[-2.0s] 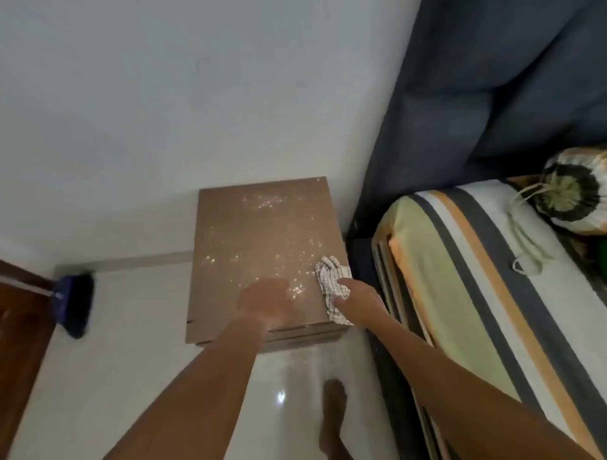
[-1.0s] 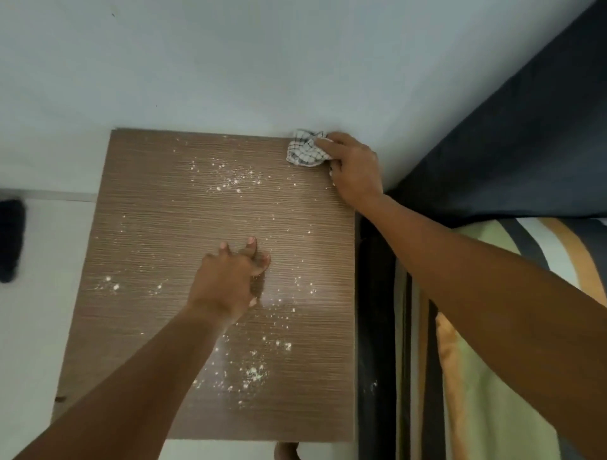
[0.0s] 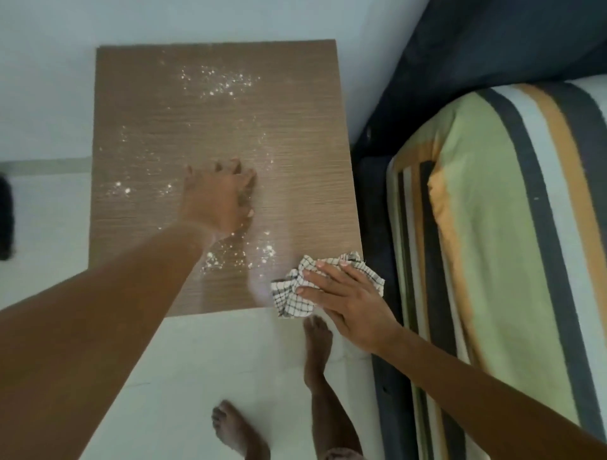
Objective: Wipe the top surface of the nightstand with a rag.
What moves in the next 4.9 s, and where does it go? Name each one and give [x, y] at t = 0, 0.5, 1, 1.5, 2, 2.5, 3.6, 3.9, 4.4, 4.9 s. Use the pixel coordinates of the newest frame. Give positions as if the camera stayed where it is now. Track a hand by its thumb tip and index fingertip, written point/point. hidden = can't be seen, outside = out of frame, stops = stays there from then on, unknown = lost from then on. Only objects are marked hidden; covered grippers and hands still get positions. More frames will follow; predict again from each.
white checkered rag: [318, 283] [272, 248] [263, 47] [242, 122] [249, 296] [214, 281] [187, 110] [196, 224] [192, 310] [148, 157]
left hand: [253, 211]/[255, 172] [223, 224]/[217, 219] [213, 211]/[218, 190] [213, 212]/[220, 185] [181, 280]/[182, 249] [175, 288]/[179, 260] [153, 205]/[151, 161] [153, 220]/[148, 176] [144, 273]/[140, 239] [123, 204]/[109, 188]
right hand: [323, 305]/[299, 288] [295, 241]/[279, 227] [268, 44]/[264, 34] [239, 135]/[227, 116] [251, 306]/[229, 293] [234, 279]/[213, 262] [176, 122]/[168, 101] [189, 245]/[176, 220] [197, 320]/[169, 306] [150, 157]/[131, 134]

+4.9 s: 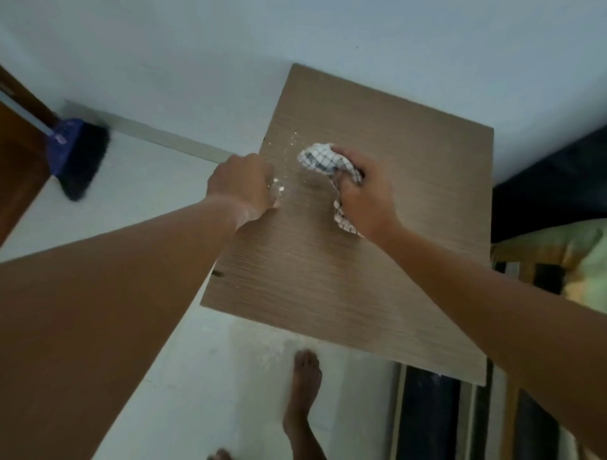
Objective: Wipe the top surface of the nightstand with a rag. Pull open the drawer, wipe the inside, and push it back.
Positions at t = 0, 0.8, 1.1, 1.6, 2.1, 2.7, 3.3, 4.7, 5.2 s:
white checkered rag: [332, 171] [296, 97] [268, 179] [236, 294] [231, 301] [391, 351] [428, 403] [428, 386] [439, 416]
wood-grain drawer with taller front: [311, 364] [311, 364] [311, 364] [311, 364] [311, 364] [311, 364] [311, 364] [310, 389] [311, 395]
left hand: [282, 203]/[272, 183] [278, 198]/[262, 162] [239, 227]/[231, 219] [205, 302]/[215, 294] [202, 320]/[208, 303] [281, 322]/[231, 307] [313, 365]/[297, 330] [317, 381]/[308, 363] [308, 390]/[302, 368]
right hand: [336, 172]/[329, 146] [286, 104]/[275, 87] [263, 193]/[245, 175] [228, 315]/[217, 285] [222, 317]/[204, 292] [390, 363]/[380, 340] [433, 413]/[442, 392] [425, 398]/[450, 394] [416, 412]/[437, 405]

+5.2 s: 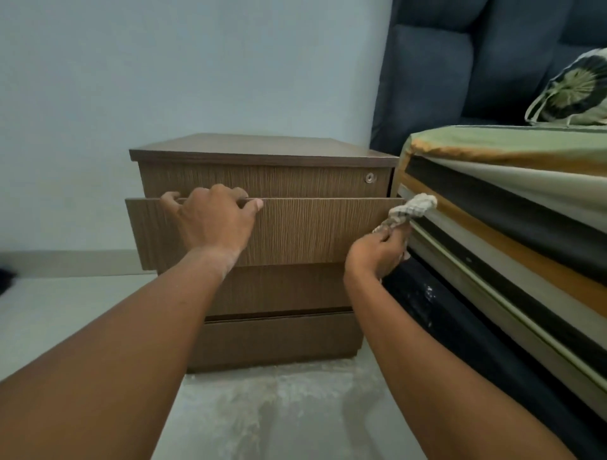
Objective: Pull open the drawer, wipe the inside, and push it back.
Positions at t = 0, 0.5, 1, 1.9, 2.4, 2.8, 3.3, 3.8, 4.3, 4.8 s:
white checkered rag: [406, 214] [255, 201] [150, 205] [191, 191] [380, 195] [397, 250] [332, 254] [333, 261] [391, 301] [279, 302]
left hand: [259, 190]/[249, 198] [164, 182]/[160, 175] [68, 190]/[142, 204] [152, 186]/[147, 187] [267, 209]/[286, 181] [282, 233]/[280, 183] [260, 276]/[266, 260] [271, 263]/[265, 268] [268, 264]/[262, 273] [264, 264]/[261, 268]
right hand: [390, 230]/[401, 216] [258, 218]/[246, 189] [148, 228]/[119, 197] [201, 205]/[204, 193] [388, 210]/[390, 195] [398, 257]/[394, 249] [324, 275]/[324, 257] [331, 273]/[335, 262] [372, 306]/[379, 310] [286, 293]/[277, 305]

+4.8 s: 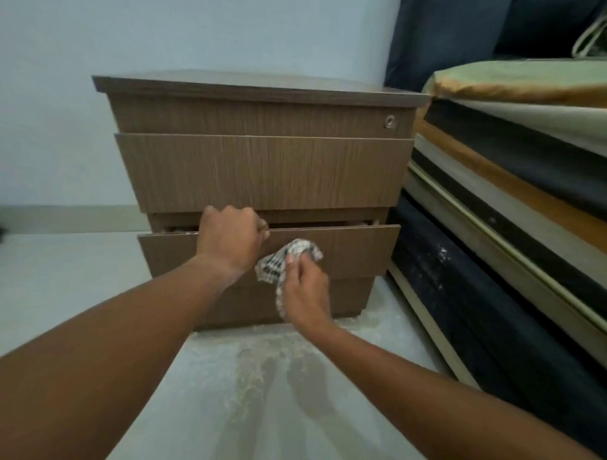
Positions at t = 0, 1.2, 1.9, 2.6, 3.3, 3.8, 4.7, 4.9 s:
white checkered rag: [285, 264] [172, 238] [322, 273] [357, 218] [389, 264] [360, 271] [352, 271] [341, 274]
wood-grain drawer: [270, 253] [280, 256] [282, 251] [278, 252] [271, 246] stops
left hand: [268, 222]/[264, 226] [155, 236]/[158, 250] [187, 235]/[177, 242] [264, 225]/[259, 227] [267, 291]/[281, 251] [256, 290]/[264, 289] [263, 281]/[256, 278] [260, 289]/[257, 285]
right hand: [292, 254]/[283, 267] [179, 270]/[156, 260] [350, 285]/[314, 273] [373, 231]/[374, 220] [375, 273]/[375, 270] [345, 291]/[345, 282] [342, 282]/[338, 277] [335, 279]/[331, 279]

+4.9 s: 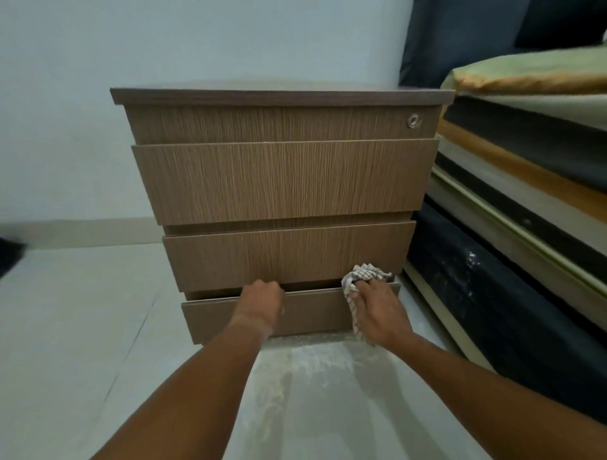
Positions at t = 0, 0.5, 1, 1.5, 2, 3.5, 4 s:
white checkered rag: [361, 283] [362, 224] [394, 251] [400, 227] [325, 214] [332, 267] [300, 290]
wood-grain drawer: [292, 314] [281, 313] [281, 313] [281, 313] [281, 313] [287, 325] [287, 324]
left hand: [277, 301]/[273, 297] [291, 258]/[303, 224] [281, 260]/[293, 228] [281, 256]/[293, 226] [280, 244]/[293, 221] [282, 305]/[289, 303] [279, 297]/[282, 302]
right hand: [355, 289]/[350, 289] [338, 244]/[344, 226] [414, 241]/[406, 243] [414, 217]/[401, 219] [325, 251]/[313, 221] [331, 285]/[322, 270] [305, 311]/[294, 290]

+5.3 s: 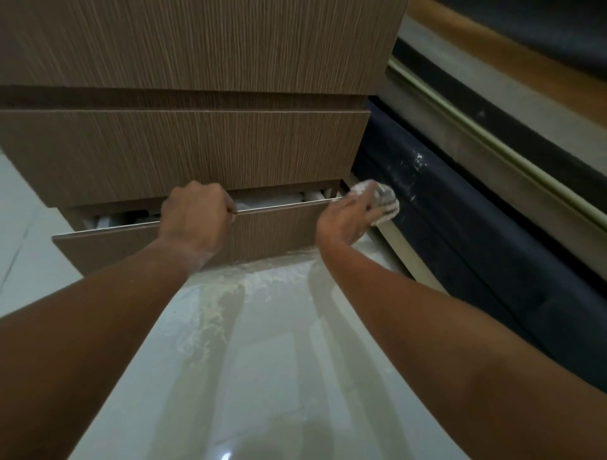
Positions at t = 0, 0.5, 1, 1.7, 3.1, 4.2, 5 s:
white checkered rag: [377, 200] [230, 244] [303, 230] [256, 194] [163, 217] [112, 260] [343, 205]
wood-grain drawer: [213, 240] [210, 238] [211, 239] [204, 242] [202, 242] [195, 241] [217, 227]
left hand: [232, 206]/[234, 205] [234, 205]/[233, 202] [234, 205]/[233, 202] [181, 214]/[186, 211] [6, 190]/[59, 220] [77, 212]/[89, 225] [195, 205]/[201, 204]
right hand: [349, 196]/[370, 184] [248, 237]/[239, 241] [326, 217]/[326, 218] [268, 212]/[281, 161] [174, 226]/[170, 211] [125, 296]/[92, 282] [338, 221]/[329, 203]

